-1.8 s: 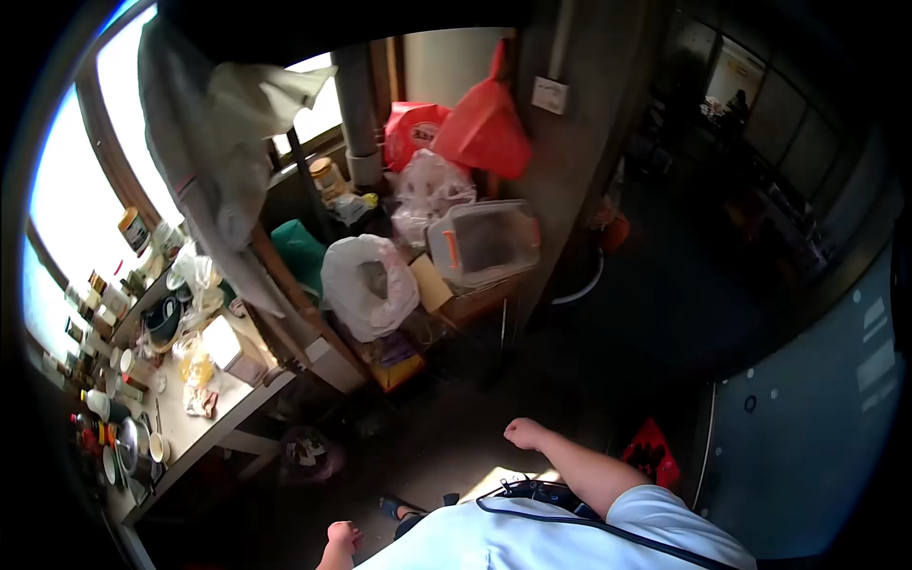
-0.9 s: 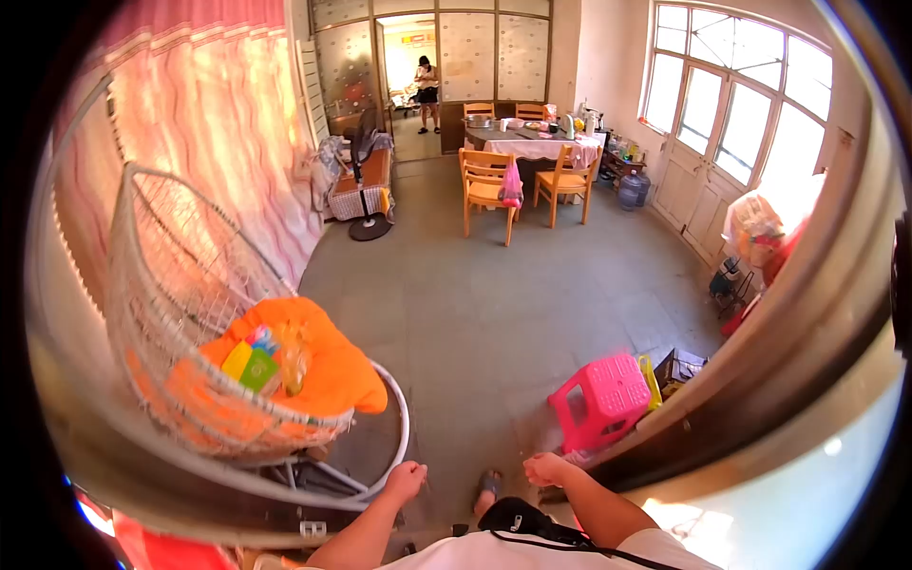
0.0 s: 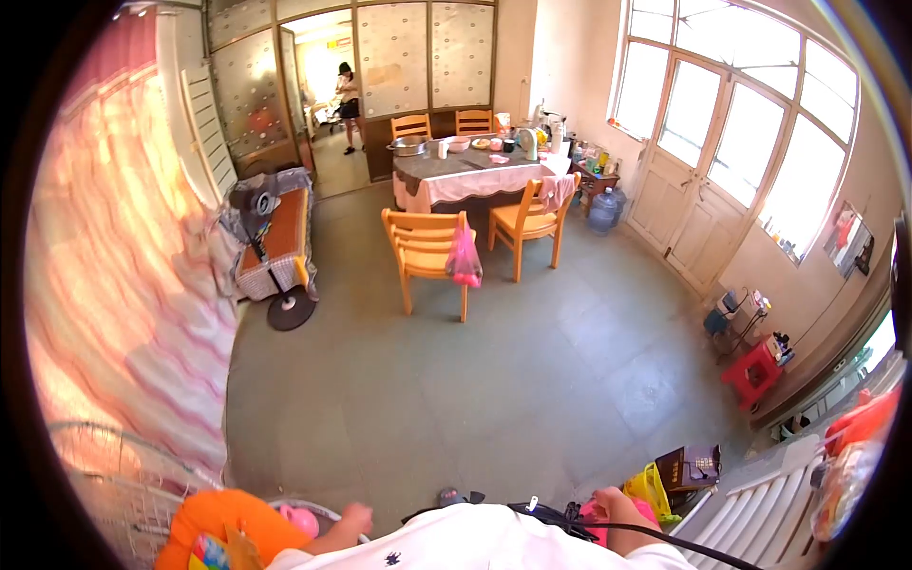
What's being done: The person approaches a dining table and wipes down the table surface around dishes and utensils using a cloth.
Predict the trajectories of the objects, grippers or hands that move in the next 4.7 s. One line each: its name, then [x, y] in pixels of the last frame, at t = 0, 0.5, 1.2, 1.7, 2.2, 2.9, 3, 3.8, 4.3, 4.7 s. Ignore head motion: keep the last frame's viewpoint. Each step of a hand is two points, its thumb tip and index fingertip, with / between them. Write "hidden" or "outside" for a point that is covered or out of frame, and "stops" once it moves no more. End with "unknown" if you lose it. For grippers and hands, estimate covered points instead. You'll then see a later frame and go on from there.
pink and white cloth: [499, 158] [499, 158] [499, 158] [499, 158] [499, 158] [481, 158] [479, 159] [519, 153] [498, 150] [490, 148]
left hand: [370, 510]/[370, 515] [433, 329]/[433, 330] [503, 215]/[502, 217] [487, 196]/[485, 197] [468, 173]/[463, 173] [453, 166]/[445, 161] stops
right hand: [590, 494]/[590, 501] [598, 405]/[595, 414] [585, 241]/[585, 247] [559, 176]/[557, 181] [520, 147]/[521, 153] [480, 159]/[483, 155] [478, 159]/[480, 156] [511, 154]/[518, 152] [490, 154]/[493, 151] [486, 153]/[488, 149]

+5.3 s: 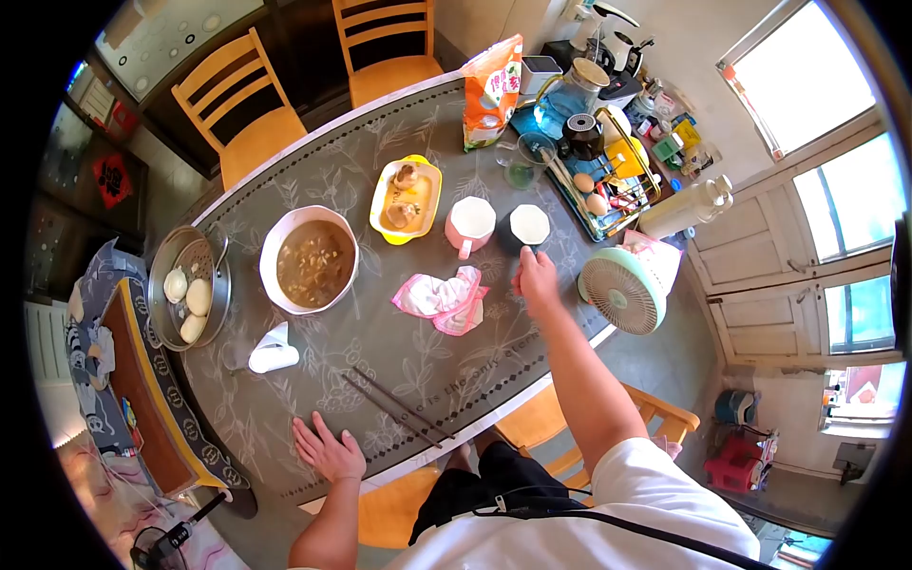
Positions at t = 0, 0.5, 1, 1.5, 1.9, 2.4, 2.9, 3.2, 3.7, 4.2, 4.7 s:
pink and white cloth: [443, 299] [443, 299] [443, 299] [523, 232] [540, 217] [527, 209] [518, 237] [516, 220] [489, 275] [444, 312] [442, 305]
dark green mug: [524, 229] [556, 297] [563, 294] stops
right hand: [526, 248]/[524, 263] [554, 318]/[550, 332] [460, 330]/[468, 298] [499, 238]/[525, 223] [525, 227]/[549, 209] [511, 212]/[533, 193] [494, 252]/[513, 227] [499, 234]/[519, 214] [461, 298]/[481, 267] [440, 346]/[436, 310] [446, 329]/[448, 297]

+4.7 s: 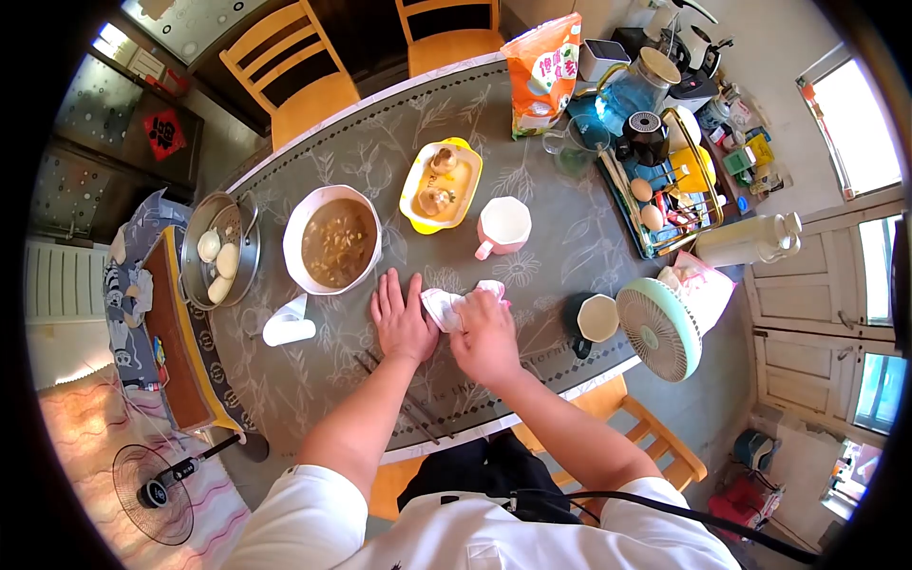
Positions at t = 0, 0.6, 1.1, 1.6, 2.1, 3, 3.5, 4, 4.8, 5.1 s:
pink and white cloth: [462, 305] [465, 316] [465, 316] [466, 303] [514, 216] stops
pink mug: [503, 227] [516, 222] [605, 240] stops
clear green-tinted glass mug: [577, 147] [577, 147] [577, 147] [577, 147] [577, 147] [577, 147] [571, 191] [562, 275] [554, 284] [554, 284]
right hand: [460, 332]/[468, 299] [507, 243]/[493, 254] [593, 250]/[578, 251] [452, 315]/[462, 286] [490, 229]/[510, 200] [539, 129]/[536, 127] [550, 208]/[532, 223] [534, 299]/[527, 298] [487, 273]/[521, 264] [489, 229]/[510, 226]

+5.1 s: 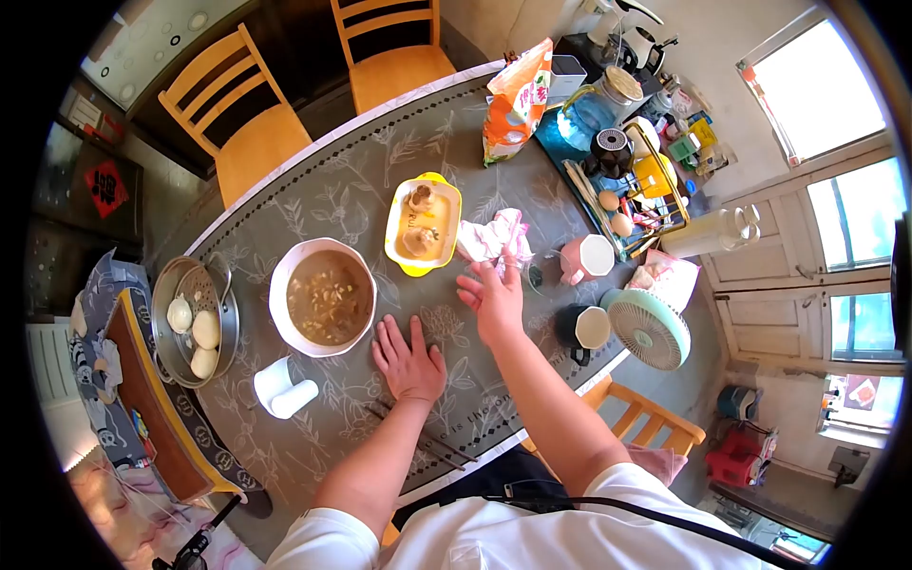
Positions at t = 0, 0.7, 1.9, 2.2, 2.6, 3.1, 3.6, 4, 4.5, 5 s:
pink and white cloth: [494, 239] [494, 239] [514, 175] [495, 193] [484, 212] [471, 264] [445, 298] [454, 311] stops
clear green-tinted glass mug: [540, 275] [540, 275] [540, 275] [540, 275] [540, 275] [540, 275] [540, 275] [540, 275] [530, 246] [544, 186]
right hand: [485, 266]/[499, 257] [509, 352]/[514, 341] [514, 176]/[516, 160] [501, 195]/[499, 189] [486, 215]/[481, 209] [448, 286]/[475, 266] [437, 311]/[449, 281] [514, 351]/[526, 342] [527, 266]/[515, 281] [487, 275]/[497, 257]

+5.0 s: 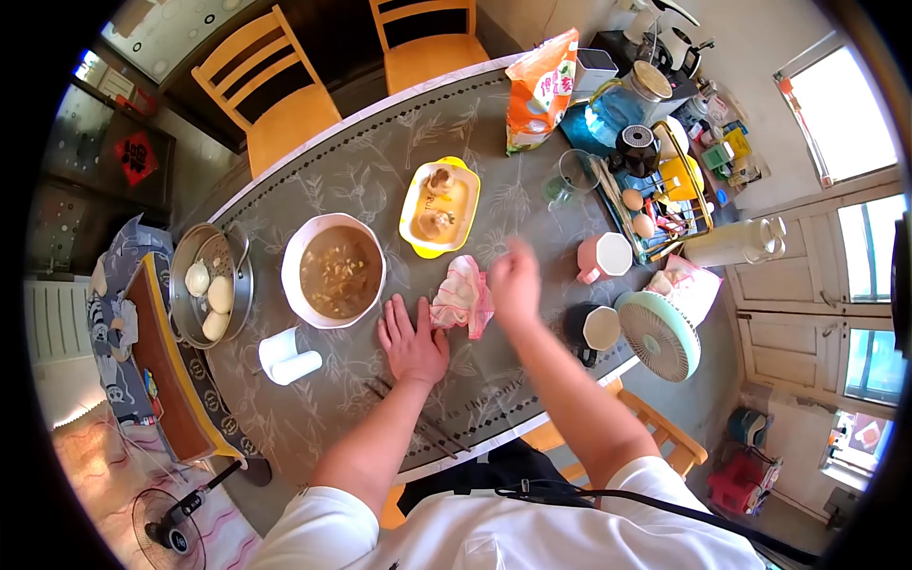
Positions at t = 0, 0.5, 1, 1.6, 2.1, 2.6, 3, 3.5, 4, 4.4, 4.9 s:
pink and white cloth: [462, 296] [511, 192] [492, 348] [482, 383] [490, 400] [445, 426] [489, 362] [391, 435] [410, 370] [344, 421] [378, 369]
pair of dark chopsticks: [425, 423] [425, 423] [425, 423] [425, 423] [413, 421] [384, 426] [354, 435] [340, 444] [312, 460] [301, 475] [312, 471]
left hand: [438, 332]/[420, 299] [437, 333]/[420, 300] [437, 333]/[420, 301] [386, 393]/[376, 384] [436, 433]/[407, 430] [391, 446]/[379, 440] [359, 455]/[349, 448] [348, 462]/[335, 455] [333, 472]/[320, 468] [321, 480]/[313, 480] [336, 477]/[330, 476]
right hand: [498, 262]/[510, 246] [486, 217]/[494, 194] [479, 381]/[482, 347] [477, 416]/[469, 393] [484, 429]/[478, 407] [448, 464]/[431, 438] [480, 395]/[475, 363] [393, 470]/[371, 446] [389, 398]/[388, 361] [350, 452]/[326, 430] [372, 398]/[361, 368]

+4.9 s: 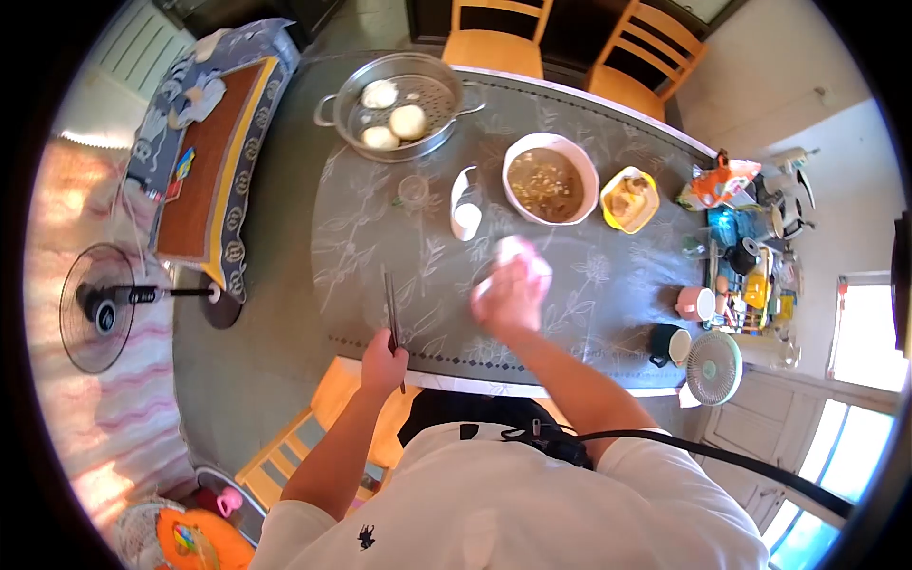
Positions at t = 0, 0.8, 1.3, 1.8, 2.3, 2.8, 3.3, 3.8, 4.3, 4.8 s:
pink and white cloth: [513, 276] [615, 322] [621, 280] [600, 338] [530, 374] [396, 337] [324, 234] [316, 269] [337, 354] [382, 452]
pair of dark chopsticks: [393, 326] [548, 293] [539, 298] [541, 289] stops
left hand: [399, 349]/[391, 345] [538, 315]/[536, 290] [513, 335]/[511, 310] [434, 368]/[431, 352] [397, 427]/[390, 415] [364, 486]/[358, 478] [387, 507]/[378, 502] [389, 508]/[382, 503] [376, 505]/[369, 498] [333, 530]/[327, 520]
right hand: [496, 295]/[507, 265] [593, 333]/[615, 311] [602, 293]/[616, 269] [583, 357]/[596, 328] [519, 404]/[515, 381] [389, 367]/[379, 330] [310, 263]/[313, 219] [306, 292]/[313, 279] [344, 381]/[345, 382] [376, 434]/[374, 439]

